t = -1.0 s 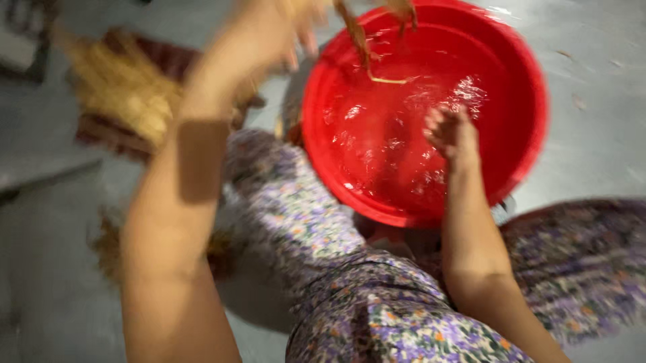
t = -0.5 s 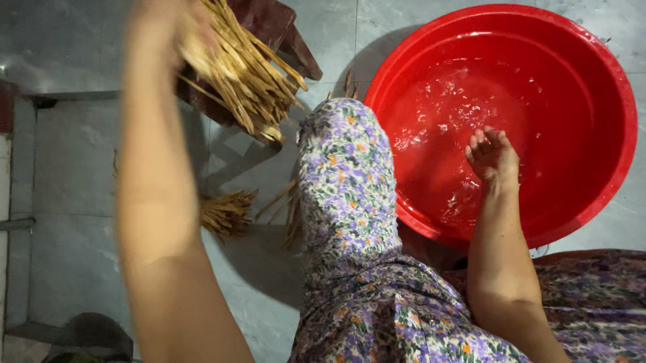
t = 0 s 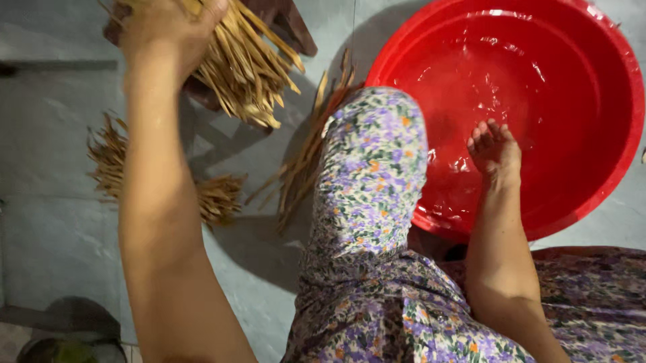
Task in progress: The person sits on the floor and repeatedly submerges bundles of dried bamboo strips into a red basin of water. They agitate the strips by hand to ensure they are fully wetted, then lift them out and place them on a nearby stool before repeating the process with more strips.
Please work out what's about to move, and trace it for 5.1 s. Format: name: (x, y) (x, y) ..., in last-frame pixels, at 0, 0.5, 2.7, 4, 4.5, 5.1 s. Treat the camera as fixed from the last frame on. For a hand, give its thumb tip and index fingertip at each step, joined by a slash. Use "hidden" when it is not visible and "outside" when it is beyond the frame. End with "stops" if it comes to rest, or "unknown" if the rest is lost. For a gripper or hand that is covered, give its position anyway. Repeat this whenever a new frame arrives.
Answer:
bundle of pale dried bamboo strips: (227, 48) (260, 90) hidden hidden hidden hidden
small bundle of dried bamboo strips: (311, 146) (313, 142) hidden (466, 98) (462, 88) (429, 105)
left hand: (229, 9)/(201, 19) (309, 167)/(300, 163) unknown
right hand: (508, 123)/(491, 120) (505, 135)/(481, 131) (545, 145)/(553, 136) (490, 114)/(482, 107) (506, 113)/(497, 110) (439, 158)/(437, 156)

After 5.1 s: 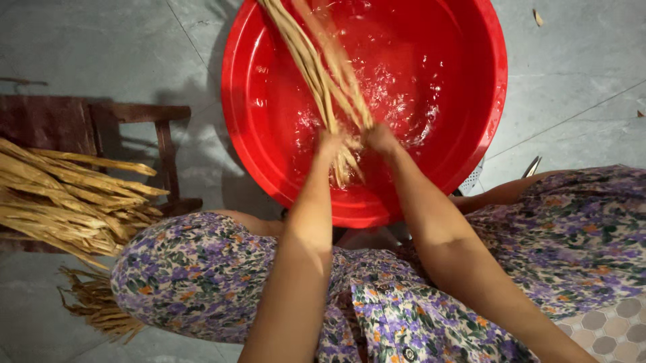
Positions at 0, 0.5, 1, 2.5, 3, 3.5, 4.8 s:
small bundle of dried bamboo strips: (321, 81) (323, 61) (315, 65) (326, 69) (348, 69) (345, 44) (355, 81)
left hand: (351, 121)/(345, 118) (336, 64)/(332, 53) (329, 64)/(344, 58) (306, 110)/(304, 114) (339, 134)/(344, 141) (348, 72)/(360, 85) (370, 122)/(365, 124)
right hand: (359, 124)/(358, 121) (353, 108)/(355, 109) (368, 86)/(370, 87) (404, 94)/(400, 103) (382, 117)/(387, 125) (348, 86)/(347, 94) (339, 159)/(336, 141)

